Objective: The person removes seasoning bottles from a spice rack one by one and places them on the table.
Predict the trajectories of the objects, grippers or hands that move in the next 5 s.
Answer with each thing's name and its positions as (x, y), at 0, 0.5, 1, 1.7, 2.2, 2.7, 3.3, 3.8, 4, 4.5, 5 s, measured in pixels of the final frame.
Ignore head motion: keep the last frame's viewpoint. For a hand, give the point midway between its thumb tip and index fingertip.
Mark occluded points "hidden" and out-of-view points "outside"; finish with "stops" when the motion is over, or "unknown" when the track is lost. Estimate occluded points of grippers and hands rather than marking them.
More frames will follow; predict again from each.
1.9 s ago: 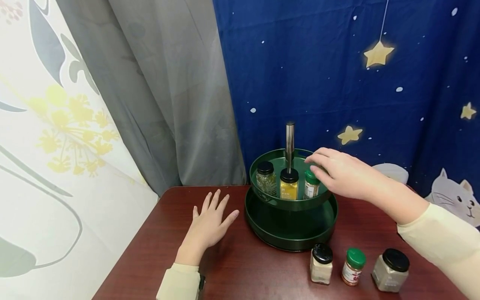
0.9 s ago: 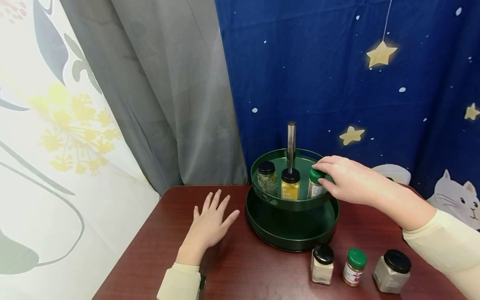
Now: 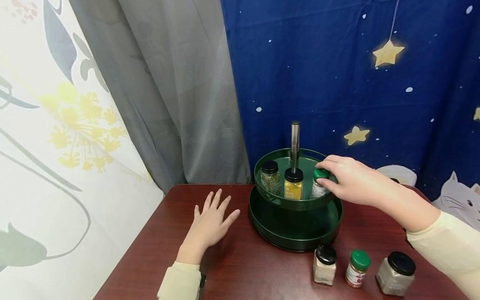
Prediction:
small green-capped spice bottle with white label: (319, 183) (321, 177) (313, 183) (291, 241) (291, 251) (292, 256) (290, 260) stops
right hand: (313, 176) (314, 168) (303, 174) (282, 233) (277, 246) (278, 253) (278, 257) (276, 257) (276, 256) (276, 255) (287, 238)

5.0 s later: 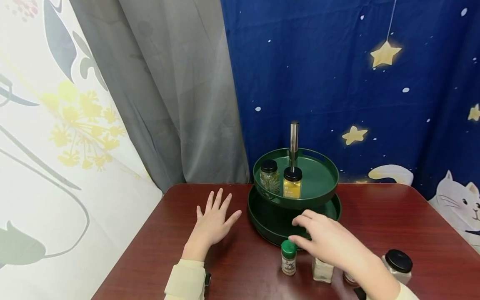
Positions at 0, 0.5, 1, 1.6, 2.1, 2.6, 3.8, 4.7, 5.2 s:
black-lidded jar of yellow spice: (293, 182) (293, 182) (293, 182) (291, 183) (292, 181) (291, 172) (278, 190) (267, 219) (265, 226)
right hand: (286, 237) (302, 221) (301, 195) (282, 174) (283, 173) (282, 159) (267, 178) (256, 207) (255, 215)

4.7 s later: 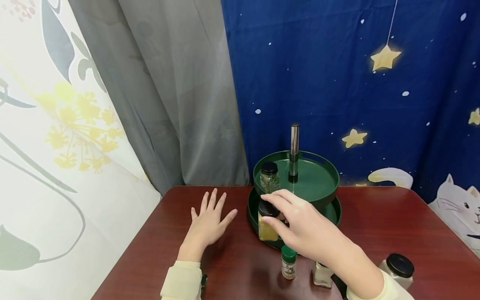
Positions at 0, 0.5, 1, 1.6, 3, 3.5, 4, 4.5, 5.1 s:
black-lidded jar of yellow spice: (268, 222) (266, 229) (264, 235) (259, 244) (259, 261) stops
right hand: (257, 210) (256, 218) (253, 224) (246, 232) (249, 254) stops

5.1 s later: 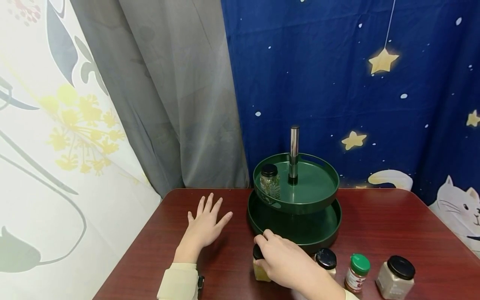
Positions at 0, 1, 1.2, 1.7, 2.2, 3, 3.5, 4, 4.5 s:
black-lidded jar of green herbs: (269, 181) (269, 181) (269, 181) (269, 181) (265, 184) (266, 179) (264, 173) (253, 179) (235, 206)
right hand: (251, 257) (250, 251) (252, 235) (258, 181) (260, 164) (259, 170) (258, 162) (245, 165) (227, 194)

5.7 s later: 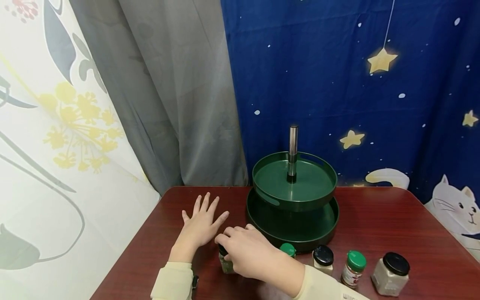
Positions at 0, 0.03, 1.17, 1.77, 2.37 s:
right hand: (217, 255) (217, 256) (218, 258) (219, 256) (267, 219)

